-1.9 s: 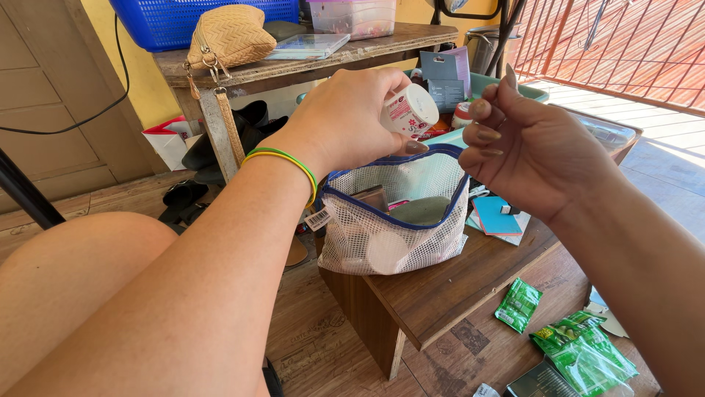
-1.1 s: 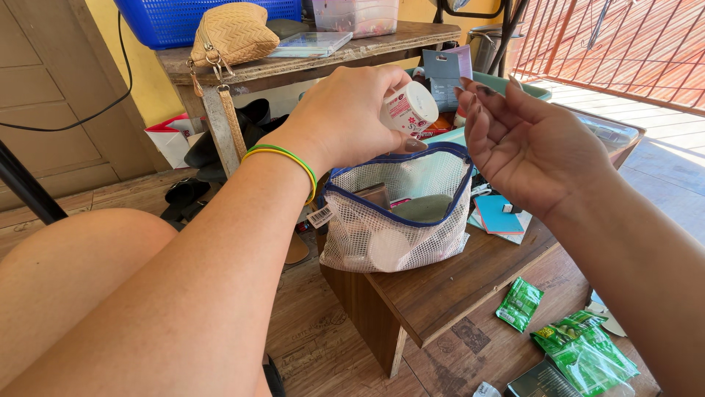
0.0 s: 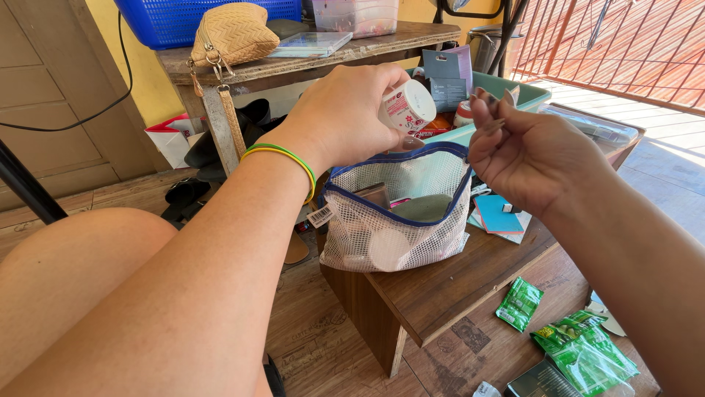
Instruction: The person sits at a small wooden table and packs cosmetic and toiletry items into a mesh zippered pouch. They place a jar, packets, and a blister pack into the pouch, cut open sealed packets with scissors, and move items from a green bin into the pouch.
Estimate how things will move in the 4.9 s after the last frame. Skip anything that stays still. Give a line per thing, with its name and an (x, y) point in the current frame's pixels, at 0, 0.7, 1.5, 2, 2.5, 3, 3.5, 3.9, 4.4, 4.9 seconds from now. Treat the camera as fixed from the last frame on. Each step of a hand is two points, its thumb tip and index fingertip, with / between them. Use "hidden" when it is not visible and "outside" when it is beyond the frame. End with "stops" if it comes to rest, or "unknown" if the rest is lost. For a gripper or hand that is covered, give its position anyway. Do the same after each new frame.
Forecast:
right hand: (505, 98)/(486, 98) (500, 101)/(491, 108) (501, 80)/(488, 92) (501, 89)/(487, 103) (496, 91)/(482, 112) (472, 112)/(470, 104) (505, 88)/(494, 114) (511, 84)/(502, 128) (516, 111)/(540, 97) (602, 121)/(616, 128)

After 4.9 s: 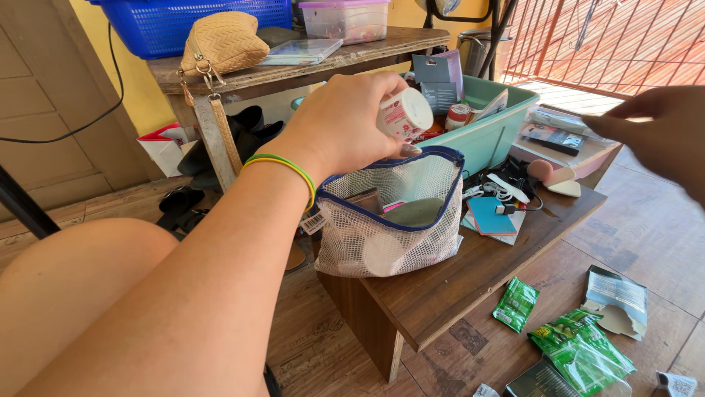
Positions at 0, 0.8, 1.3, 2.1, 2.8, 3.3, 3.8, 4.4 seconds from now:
small white jar with pink label: (405, 115) (418, 101) (422, 104) (430, 109) (489, 99) (480, 237) (476, 230) (460, 194)
left hand: (403, 152)/(402, 95) (435, 12)/(432, 25) (428, 32)/(419, 73) (430, 17)/(450, 75) (424, 28)/(435, 92) (420, 55)/(407, 88) (410, 71)/(397, 77) (390, 68)/(383, 70)
right hand: (590, 124)/(605, 131) (447, 85)/(406, 116) (462, 83)/(443, 110) (454, 62)/(426, 118) (531, 75)/(496, 98) (483, 220)/(507, 227) (485, 215)/(501, 220) (483, 189)/(486, 193)

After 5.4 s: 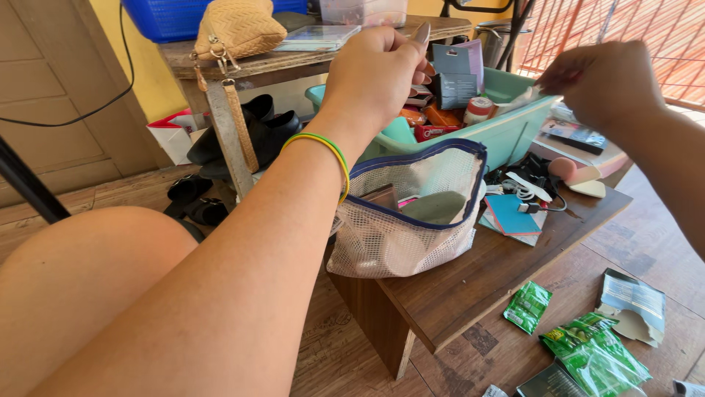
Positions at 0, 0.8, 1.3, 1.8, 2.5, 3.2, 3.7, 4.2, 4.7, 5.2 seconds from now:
blue printed clear plastic packet: (520, 100) (480, 39) (466, 74) (457, 103) (457, 132) (465, 95) (485, 73) (471, 79) (467, 76) (451, 84)
left hand: (422, 40)/(421, 64) (464, 52)/(421, 50) (442, 74)/(440, 58) (415, 38)/(407, 41) (420, 47)/(409, 63) (422, 64)/(414, 82) (409, 89)/(425, 43) (397, 93)/(419, 34) (383, 80)/(396, 57) (406, 53)/(421, 65)
right hand: (548, 91)/(544, 87) (567, 28)/(553, 26) (522, 87)/(508, 92) (493, 140)/(479, 125) (526, 62)/(513, 78) (499, 100)/(491, 92) (522, 99)/(504, 75) (498, 110)/(477, 107) (498, 97)/(475, 95) (485, 101)/(485, 86)

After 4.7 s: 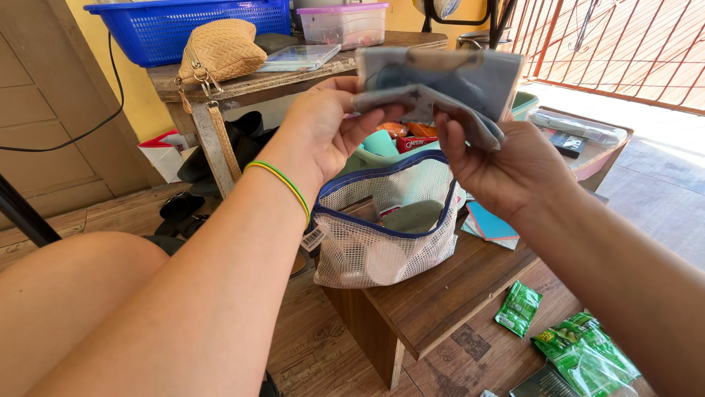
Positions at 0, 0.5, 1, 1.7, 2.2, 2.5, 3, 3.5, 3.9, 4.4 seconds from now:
blue printed clear plastic packet: (436, 94) (419, 103) (391, 94) (384, 124) (408, 83) (475, 57) (441, 95) (360, 193) (382, 218) (356, 237)
left hand: (363, 98)/(374, 76) (382, 73)/(398, 83) (383, 76)/(379, 50) (373, 83)/(356, 56) (380, 38)/(361, 23) (416, 75)/(408, 46) (359, 193)/(337, 138) (319, 199)/(328, 184) (316, 197)/(319, 178) (323, 200)/(328, 179)
right hand: (471, 110)/(450, 108) (456, 115)/(455, 102) (409, 136)/(398, 122) (407, 118)/(398, 148) (437, 116)/(435, 90) (531, 50)/(555, 45) (454, 115)/(449, 87) (395, 222)/(362, 205) (425, 238)/(404, 223) (396, 264)/(356, 248)

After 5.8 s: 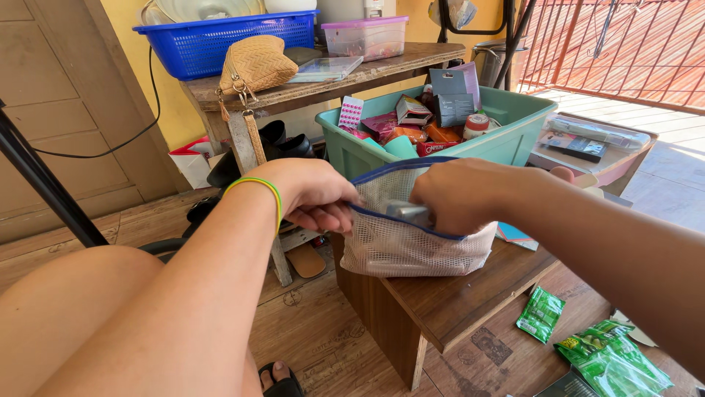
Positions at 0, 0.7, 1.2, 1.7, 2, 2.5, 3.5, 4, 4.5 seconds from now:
blue printed clear plastic packet: (405, 214) (419, 227) stops
green blister pack of pills: hidden hidden hidden hidden hidden (437, 114) (455, 116) (430, 128) (393, 108)
left hand: (360, 200)/(351, 225) (361, 179)/(357, 209) (368, 153)/(339, 154) (368, 117)/(363, 124) (381, 97)/(370, 124) (385, 104)/(373, 128) (402, 100)/(412, 63) (419, 100)/(410, 114) (386, 107)/(380, 109)
right hand: (440, 225)/(431, 216) (429, 224)/(430, 219) (499, 137)/(495, 139) (452, 140)/(453, 136) (417, 167)/(410, 162) (442, 97)/(445, 113) (471, 108)/(460, 113) (443, 119)/(440, 121) (467, 100)/(461, 116)

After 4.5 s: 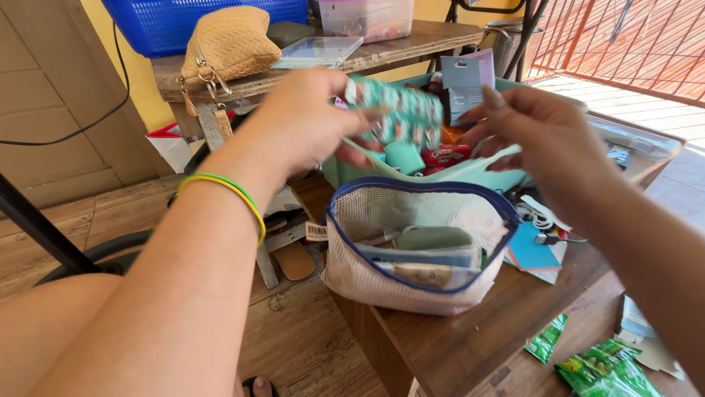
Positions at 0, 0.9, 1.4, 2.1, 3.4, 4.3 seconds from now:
green blister pack of pills: (394, 112) (382, 79) (385, 77) (367, 73) (363, 75) (278, 137)
round teal container: (403, 157) (403, 157) (403, 157) (403, 157) (418, 118) (310, 161)
left hand: (385, 113)/(377, 113) (377, 79)/(361, 78) (381, 77)/(365, 77) (361, 78)/(346, 73) (365, 71)/(346, 84) (266, 140)/(271, 146)
right hand: (486, 106)/(476, 124) (414, 185)/(412, 182) (433, 155)/(424, 138) (414, 143)/(400, 139) (406, 119)/(430, 95) (311, 176)/(311, 129)

